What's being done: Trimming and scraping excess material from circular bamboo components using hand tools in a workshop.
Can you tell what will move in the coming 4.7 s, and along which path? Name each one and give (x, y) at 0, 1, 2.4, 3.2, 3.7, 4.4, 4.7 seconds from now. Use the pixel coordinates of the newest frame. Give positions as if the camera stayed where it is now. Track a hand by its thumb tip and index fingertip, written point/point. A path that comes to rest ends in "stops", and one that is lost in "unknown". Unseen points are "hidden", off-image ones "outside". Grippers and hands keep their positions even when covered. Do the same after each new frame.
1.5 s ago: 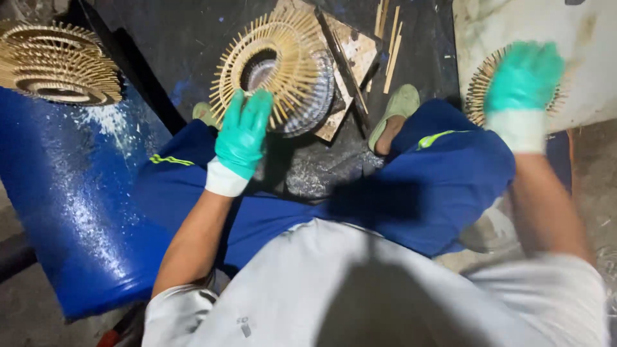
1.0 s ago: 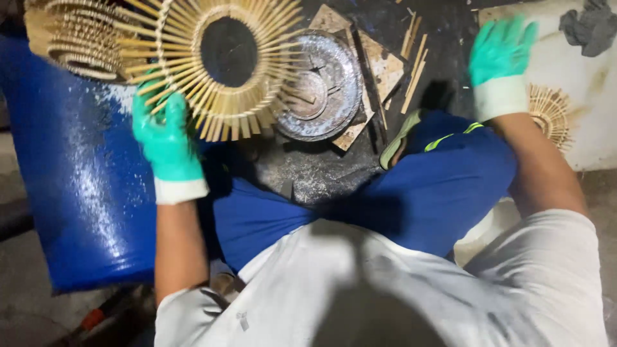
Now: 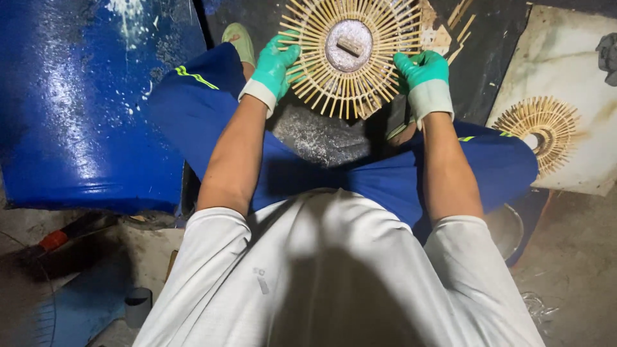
spoked circular bamboo frame: (349, 46) (334, 46) (341, 30) (342, 33) (343, 37) (346, 36) (349, 39)
long dark knife: hidden (402, 68) (504, 105) (415, 125) (399, 126) (396, 125) (392, 126)
round metal turntable mold: (349, 46) (349, 46) (341, 29) (343, 32) (346, 36) hidden hidden
left hand: (298, 50)/(295, 36) (333, 61)/(358, 26) (347, 58)/(351, 2) (352, 53)/(361, 1) (355, 35)/(362, 21) (359, 28)/(380, 10) (357, 50)/(376, 26)
right hand: (395, 56)/(404, 68) (393, 98)/(411, 100) (505, 98)/(491, 75) (428, 115)/(404, 112) (409, 110)/(386, 115) stops

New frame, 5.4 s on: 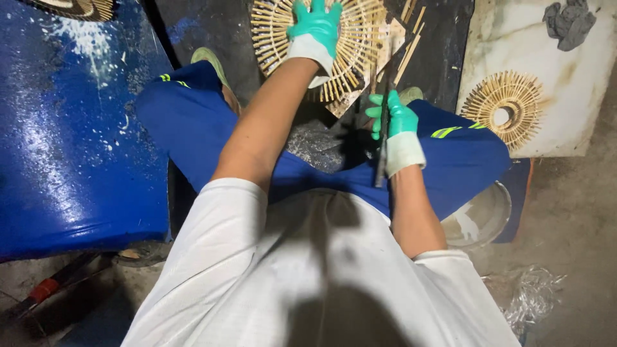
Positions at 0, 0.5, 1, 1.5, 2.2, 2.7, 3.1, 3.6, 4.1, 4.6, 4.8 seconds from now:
left hand: (332, 39)/(338, 2) (329, 54)/(343, 16) (327, 50)/(345, 18) (335, 53)/outside (335, 56)/(344, 12) (339, 47)/outside (336, 56)/(339, 9) (336, 50)/(340, 0) (332, 51)/(339, 9) (331, 53)/(336, 13) (330, 53)/(338, 15)
right hand: (391, 91)/(369, 101) (394, 91)/(373, 100) (398, 90)/(377, 100) (397, 91)/(375, 102) (396, 90)/(375, 101) (384, 101)/(362, 111) (389, 97)/(367, 105) (393, 94)/(370, 104) stops

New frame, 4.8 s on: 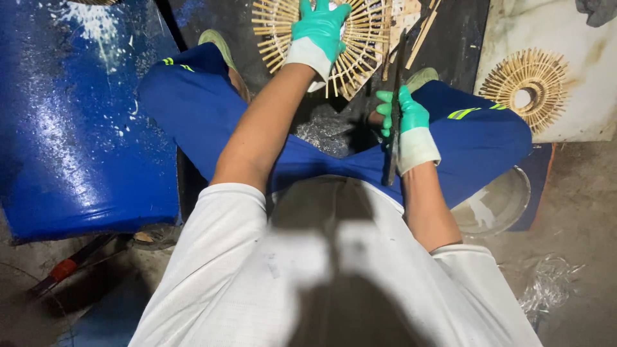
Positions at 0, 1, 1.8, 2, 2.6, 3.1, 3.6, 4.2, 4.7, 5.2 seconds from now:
long dark knife: (396, 104) (393, 100) (393, 98) (393, 94) (393, 93) (394, 91) (393, 91) stops
left hand: (338, 47)/(347, 8) (332, 47)/outside (333, 29)/(344, 1) (329, 42)/(341, 4) (334, 48)/outside (332, 43)/outside (327, 38)/outside (327, 40)/outside (329, 42)/outside (328, 37)/outside

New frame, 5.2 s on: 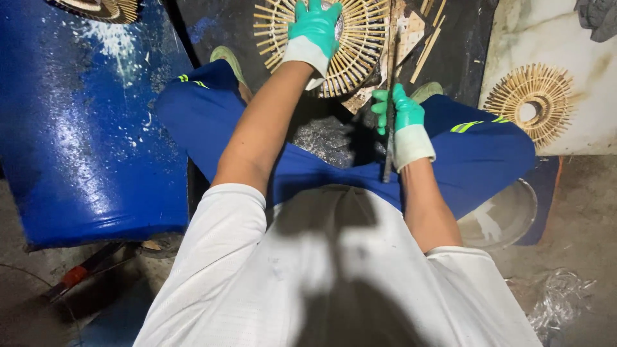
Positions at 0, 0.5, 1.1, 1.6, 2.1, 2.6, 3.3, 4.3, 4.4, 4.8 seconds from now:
left hand: (330, 45)/(338, 4) (329, 44)/outside (332, 44)/(334, 3) (329, 43)/(338, 5) (332, 44)/(334, 1) (332, 39)/(328, 11) (332, 44)/(326, 16) (335, 40)/(345, 15) (337, 45)/(345, 19) (328, 51)/(339, 30)

